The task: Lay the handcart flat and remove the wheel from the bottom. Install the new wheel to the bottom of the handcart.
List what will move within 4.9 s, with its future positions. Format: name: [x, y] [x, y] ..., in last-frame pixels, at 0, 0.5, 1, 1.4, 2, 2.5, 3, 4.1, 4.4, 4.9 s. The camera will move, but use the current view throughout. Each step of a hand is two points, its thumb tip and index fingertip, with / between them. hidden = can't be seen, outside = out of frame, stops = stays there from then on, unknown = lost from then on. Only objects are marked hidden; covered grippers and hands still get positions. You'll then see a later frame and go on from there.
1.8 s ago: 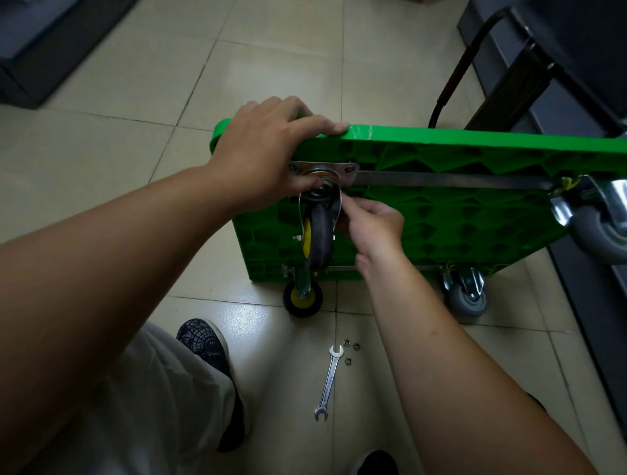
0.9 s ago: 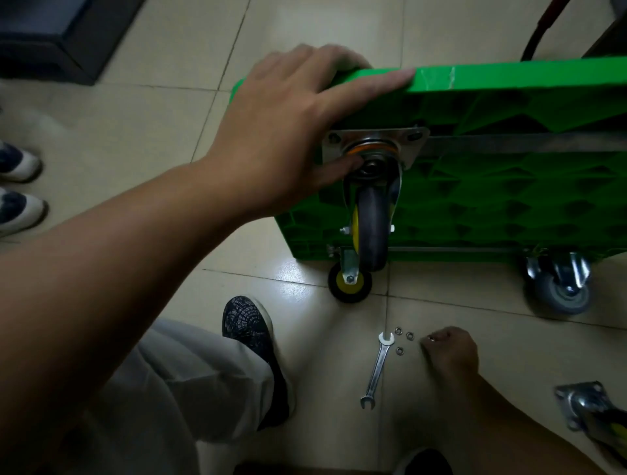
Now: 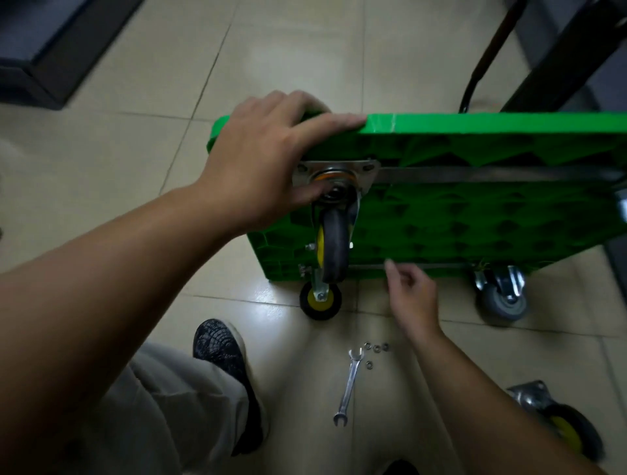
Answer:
green platform handcart: [426, 196] [447, 206] [454, 202] stops
black and yellow swivel caster: [334, 225] [334, 216] [445, 349] [477, 381] [466, 374] stops
black and yellow swivel caster: [560, 423] [560, 423] [560, 423] [560, 423] [553, 407] [531, 404] [519, 395] [400, 264] [322, 294] [341, 249]
left hand: [331, 173]/[353, 108] [324, 188]/[353, 115] [381, 188]/[407, 124] [394, 307]/[410, 283] [413, 311]/[432, 286] [421, 307]/[424, 285] [443, 325]/[463, 303] [333, 254]/[349, 238] [286, 230]/[274, 250] [305, 195]/[311, 166]
right hand: [388, 262]/[386, 273] [302, 233]/[338, 218] [432, 353]/[452, 357] [461, 375]/[487, 387] [526, 409]/[571, 420] [500, 397]/[530, 419] [499, 389]/[526, 398] [378, 263]/[422, 247] [305, 298]/[352, 267] [327, 239]/[335, 251]

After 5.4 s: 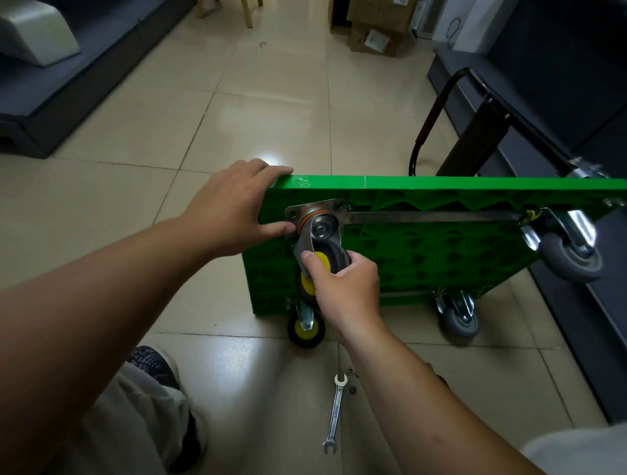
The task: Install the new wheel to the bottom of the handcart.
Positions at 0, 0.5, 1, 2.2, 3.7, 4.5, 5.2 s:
green platform handcart: [407, 238] [402, 234] [405, 235] [407, 238] [366, 224] [399, 225] [414, 228]
black and yellow swivel caster: [320, 253] [320, 248] [319, 246] [325, 256] [332, 242] [341, 256] [361, 290]
small steel nut: [367, 371] [367, 371] [367, 371] [367, 371] [367, 371] [382, 268] [355, 260]
left hand: [295, 228]/[288, 165] [302, 222]/[293, 169] [301, 216]/[293, 168] [303, 220]/[287, 191] [294, 206]/[274, 172] [300, 222]/[294, 183] [338, 268]/[342, 208]
right hand: [306, 250]/[317, 265] [310, 252]/[317, 262] [308, 239]/[318, 264] [305, 253]/[313, 269] [361, 382]/[366, 367] [378, 276]/[387, 273] [355, 270]/[361, 256]

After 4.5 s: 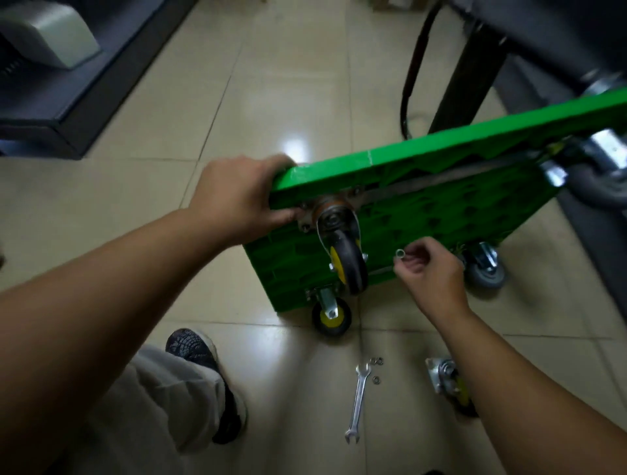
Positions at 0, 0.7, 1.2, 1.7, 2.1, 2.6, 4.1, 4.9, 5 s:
green platform handcart: [416, 206] [436, 215] [428, 216] [427, 218] [425, 215] [426, 211] [402, 192] [374, 170] [370, 173]
black and yellow swivel caster: [342, 245] [359, 272] [359, 268] [357, 271] [355, 268] [351, 271] [350, 265] [406, 246] [406, 246]
small steel nut: [400, 254] [358, 249] [335, 253] [331, 253] [329, 248] [331, 250] [367, 231] stops
left hand: [301, 209]/[293, 166] [340, 258]/[342, 191] [327, 257]/[341, 190] [328, 260]/[341, 190] [330, 250]/[341, 185] [328, 249]/[341, 185] [309, 239]/[306, 178] [367, 255]/[361, 179] [370, 255]/[358, 177]
right hand: [396, 262]/[405, 259] [358, 261]/[364, 245] [335, 265]/[344, 254] [333, 263]/[339, 257] [332, 253]/[343, 262] [331, 261]/[339, 259] [346, 216]/[352, 204] [396, 178]/[387, 174] [466, 232]/[464, 225]

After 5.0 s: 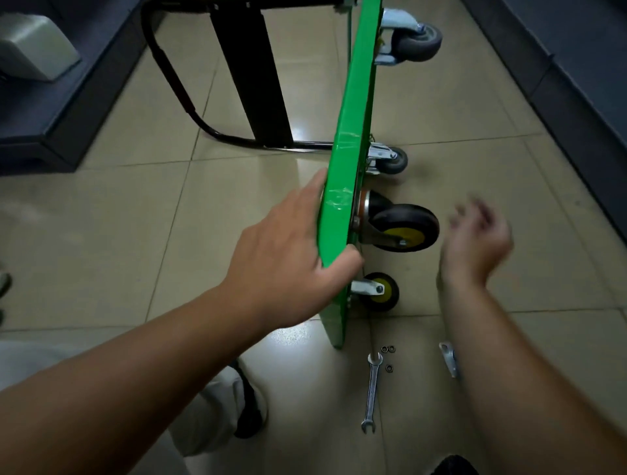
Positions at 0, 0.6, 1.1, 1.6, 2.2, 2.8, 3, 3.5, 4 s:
green platform handcart: [350, 157] [347, 160] [349, 163] [348, 164] [351, 152] [365, 145] [368, 150] [367, 157] [368, 159]
silver open-end wrench: [372, 393] [372, 393] [373, 391] [378, 388] [462, 266] [463, 297] [414, 294] [378, 323] [402, 290]
left hand: [357, 249]/[339, 163] [357, 246]/[344, 162] [357, 245]/[344, 167] [356, 248]/[345, 166] [362, 257]/[363, 161] [376, 234]/[379, 172] [370, 204]/[382, 150] [359, 212]/[380, 154] [361, 211]/[395, 157]
right hand: [469, 210]/[467, 202] [366, 411]/[383, 404] [366, 407]/[378, 400] [375, 396]/[372, 394] [457, 282]/[450, 269] [459, 300]/[450, 304] [409, 311]/[405, 266] [378, 325]/[379, 276] [380, 263]/[375, 280]

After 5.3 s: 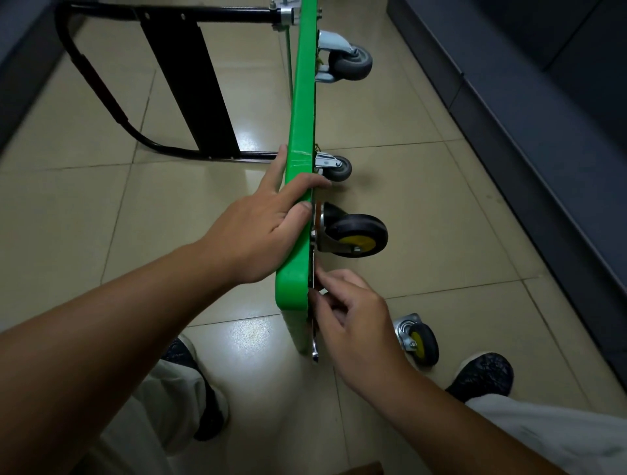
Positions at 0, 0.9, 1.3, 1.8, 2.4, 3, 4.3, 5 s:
silver open-end wrench: [313, 294] [339, 274] [320, 291] [313, 280] [343, 285] [322, 292] [313, 284] [363, 297]
left hand: [310, 203]/[334, 185] [310, 203]/[336, 176] [307, 202]/[334, 177] [314, 206]/[327, 160] [308, 198]/[320, 149] [306, 199]/[321, 150] [304, 200]/[316, 150] [305, 194]/[311, 149]
right hand: [315, 290]/[305, 266] [337, 282]/[338, 253] [323, 292]/[323, 259] [319, 288]/[316, 252] [325, 259]/[317, 263] [321, 280]/[323, 248] [316, 279]/[314, 248] [350, 255]/[336, 247]

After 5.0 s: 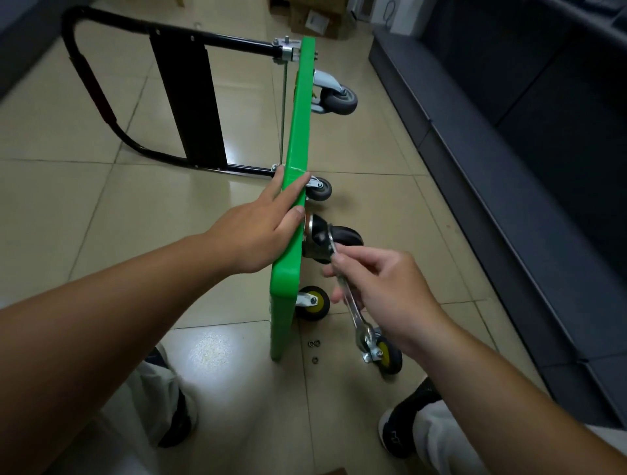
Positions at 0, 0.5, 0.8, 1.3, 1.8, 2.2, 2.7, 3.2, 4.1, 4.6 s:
green platform handcart: [297, 171] [302, 170] [305, 170] [304, 171] [296, 169] [302, 170] [308, 172] stops
silver open-end wrench: [347, 292] [310, 270] [302, 278] [296, 274] [317, 277] [323, 259] [303, 272] [299, 270] [317, 266] [300, 265]
right hand: [337, 256]/[326, 249] [312, 263]/[318, 236] [305, 281]/[306, 258] [302, 273]/[303, 247] [304, 250]/[296, 261] [326, 272]/[325, 246] [309, 277]/[311, 251] [305, 274]/[305, 247] [324, 275]/[325, 245] [305, 277]/[308, 250]

